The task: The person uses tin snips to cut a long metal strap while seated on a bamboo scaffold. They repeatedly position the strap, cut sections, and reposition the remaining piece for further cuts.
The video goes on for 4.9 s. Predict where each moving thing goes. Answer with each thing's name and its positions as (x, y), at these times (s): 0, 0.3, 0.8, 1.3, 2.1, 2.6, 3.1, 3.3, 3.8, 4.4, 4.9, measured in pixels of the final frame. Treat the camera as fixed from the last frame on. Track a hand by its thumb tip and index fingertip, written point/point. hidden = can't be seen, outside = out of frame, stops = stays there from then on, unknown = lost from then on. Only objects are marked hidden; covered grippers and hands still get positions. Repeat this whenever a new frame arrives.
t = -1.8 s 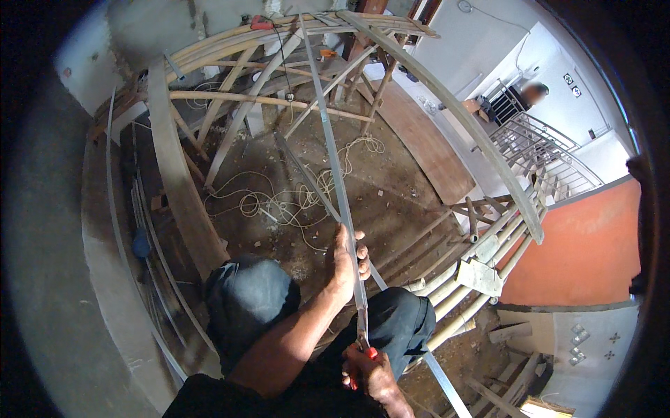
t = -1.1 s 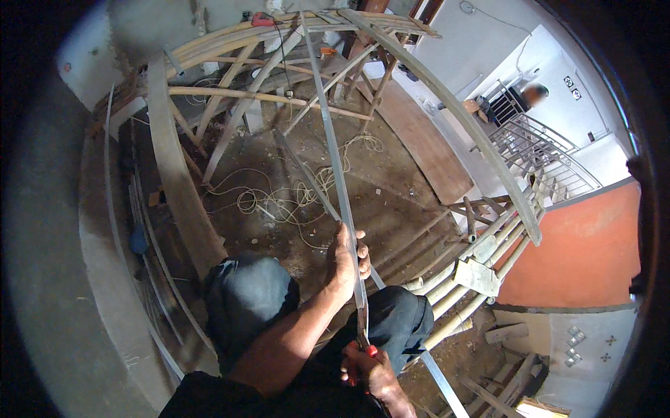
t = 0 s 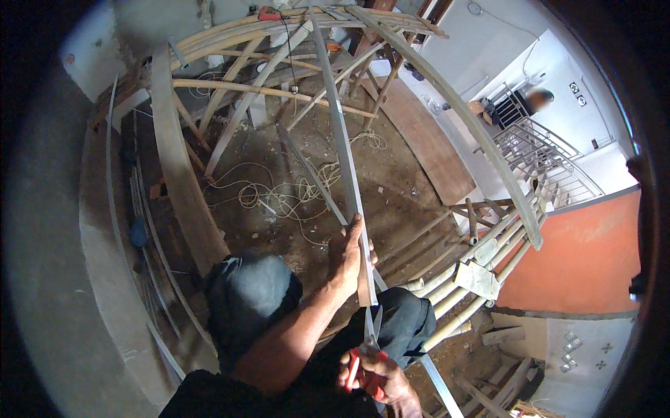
red-handled tin snips: (370, 350) (381, 349) (378, 340) (378, 339) (376, 341) (374, 343) (371, 355) (374, 353) (371, 340) stops
left hand: (355, 214)/(363, 233) (365, 218)/(366, 232) (365, 221)/(363, 236) (365, 224)/(363, 238) (366, 223)/(363, 242) (365, 228)/(360, 240) (344, 219)/(364, 232) (350, 219)/(363, 231) stops
right hand: (361, 351)/(347, 357) (365, 356)/(366, 364) (364, 343)/(363, 359) (363, 341)/(360, 361) (358, 344)/(358, 359) (355, 344)/(357, 358) (360, 358)/(350, 360) (359, 357)/(359, 362) (357, 343)/(360, 356) (353, 343)/(355, 353) (352, 339)/(352, 355)

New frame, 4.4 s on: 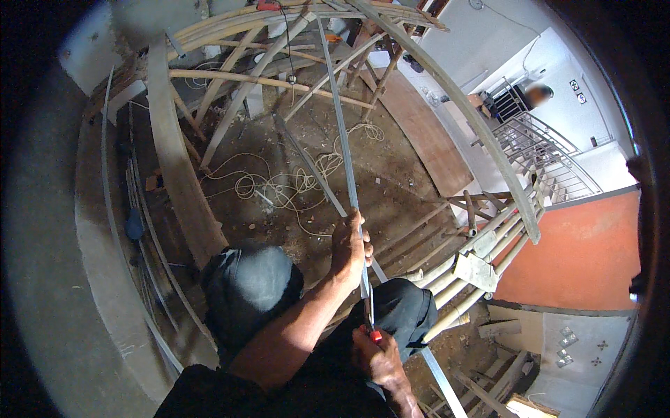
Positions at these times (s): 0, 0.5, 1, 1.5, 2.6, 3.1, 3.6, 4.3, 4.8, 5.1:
red-handled tin snips: (373, 328) (372, 329) (371, 331) (370, 332) (390, 347) (383, 339) stops
left hand: (354, 209)/(362, 224) (355, 209)/(362, 224) (355, 211)/(361, 226) (356, 212)/(362, 227) (374, 215)/(365, 229) stops
right hand: (355, 334)/(357, 345) (354, 331)/(354, 347) (352, 333)/(353, 349) (351, 333)/(351, 345) (374, 357)/(374, 357) (367, 345)/(372, 349) (367, 345)/(368, 348) (367, 341)/(370, 343) (368, 348)/(369, 339) (369, 339)/(373, 344)

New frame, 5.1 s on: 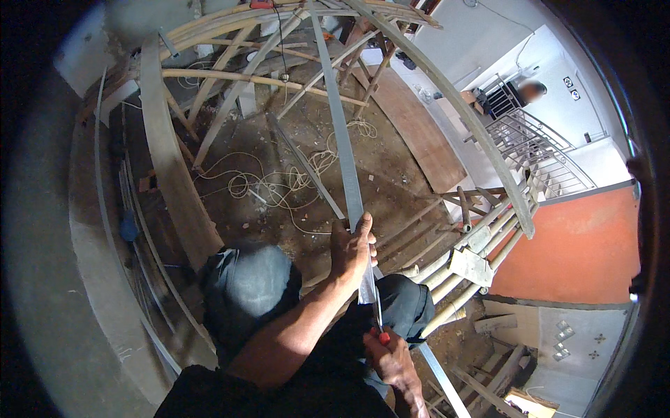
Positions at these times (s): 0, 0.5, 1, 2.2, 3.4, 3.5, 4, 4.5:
long silver metal channel: (347, 160) (347, 160) (347, 159) (341, 150) (327, 142) (327, 143) (323, 142) (321, 143)
red-handled tin snips: (381, 330) (382, 333) (380, 334) (404, 342) (360, 333) (359, 334) (354, 342) (352, 339)
left hand: (370, 212)/(359, 227) (372, 213)/(361, 230) (372, 213)/(361, 230) (341, 192)/(355, 209) (321, 190)/(344, 208) (321, 191)/(343, 208) (317, 193)/(341, 210) (314, 190)/(338, 206)
right hand: (367, 335)/(371, 340) (365, 340)/(368, 343) (363, 339)/(365, 350) (376, 340)/(382, 344) (337, 318)/(357, 296) (337, 319)/(354, 298) (333, 322)/(350, 306) (338, 322)/(351, 305)

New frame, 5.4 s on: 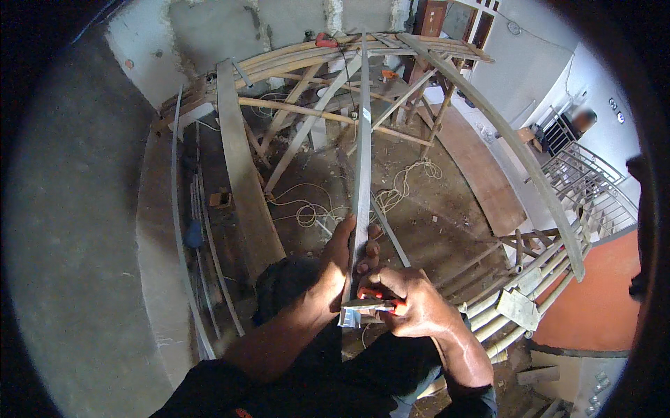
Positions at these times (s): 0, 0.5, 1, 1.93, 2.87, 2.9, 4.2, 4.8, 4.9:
long silver metal channel: (364, 169) (369, 171) (387, 192) (376, 195) (387, 199) (387, 200) (394, 205) (390, 197) (389, 196)
red-handled tin snips: (377, 304) (412, 298) (420, 350) (412, 362) (397, 378) (398, 377) (406, 383) (443, 360) (437, 354)
left hand: (350, 215)/(375, 232) (350, 211)/(378, 226) (379, 234)/(392, 245) (369, 248)/(384, 261) (374, 235)/(392, 268) (376, 236)/(394, 269) (390, 245)/(408, 277) (384, 233)/(404, 264) (384, 232)/(404, 264)
right hand: (380, 312)/(363, 284) (380, 312)/(393, 291) (379, 348)/(412, 331) (372, 350)/(399, 342) (384, 392)/(384, 387) (383, 391)/(384, 386) (385, 381)/(382, 396) (405, 349)/(429, 338) (400, 344)/(423, 330)

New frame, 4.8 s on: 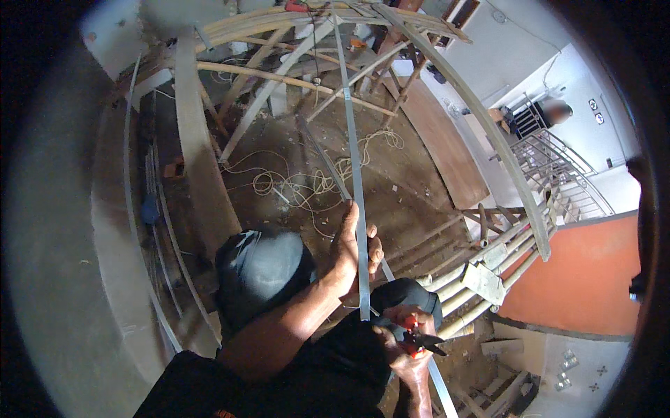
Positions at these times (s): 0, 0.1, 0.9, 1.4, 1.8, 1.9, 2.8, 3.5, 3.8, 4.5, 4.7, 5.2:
long silver metal channel: (355, 160) (354, 159) (343, 157) (330, 149) (347, 137) (349, 136) (443, 96) (409, 65) (421, 54) (433, 51) (430, 51) (423, 47)
red-handled tin snips: (416, 340) (410, 333) (406, 324) (394, 304) (427, 305) (429, 312) (559, 263) (485, 253) (471, 243) (483, 231) (483, 227) (482, 219)
left hand: (347, 200)/(369, 235) (347, 199)/(369, 234) (338, 193)/(361, 237) (326, 188)/(348, 233) (350, 176)/(366, 210) (351, 175)/(368, 208) (467, 159)/(462, 173) (419, 124)/(429, 132) (440, 117)/(448, 131) (454, 112)/(457, 129) (449, 109)/(453, 124) (437, 101)/(445, 106)
right hand: (374, 328)/(400, 316) (368, 322)/(394, 308) (353, 323)/(378, 306) (341, 318)/(357, 301) (395, 307)/(417, 286) (404, 316)/(429, 290) (513, 263)/(530, 247) (470, 267)/(504, 235) (464, 247)/(511, 232) (473, 247)/(509, 229) (473, 250)/(507, 237) (466, 245)/(506, 225)

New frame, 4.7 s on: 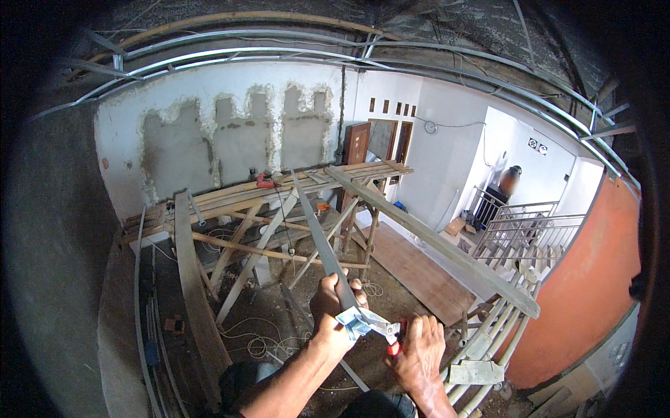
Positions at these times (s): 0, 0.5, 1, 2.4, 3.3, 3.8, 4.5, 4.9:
long silver metal channel: (320, 240) (317, 239) (315, 237) (316, 259) (320, 265) (312, 267) (307, 274) (304, 275)
red-handled tin snips: (389, 330) (385, 325) (385, 320) (385, 362) (374, 376) (398, 348) (389, 360) outside
left hand: (339, 270)/(344, 278) (330, 269)/(339, 269) (329, 268)/(339, 269) (324, 291)/(336, 297) (336, 299)/(343, 305) (327, 305)/(339, 308) (314, 309)/(336, 315) (313, 312)/(328, 319)
right hand: (392, 348)/(408, 329) (384, 346)/(401, 322) (382, 337)/(398, 317) (360, 355)/(374, 341) (376, 373)/(379, 358) (357, 354)/(376, 345) (353, 365)/(366, 358) (330, 400)/(338, 389)

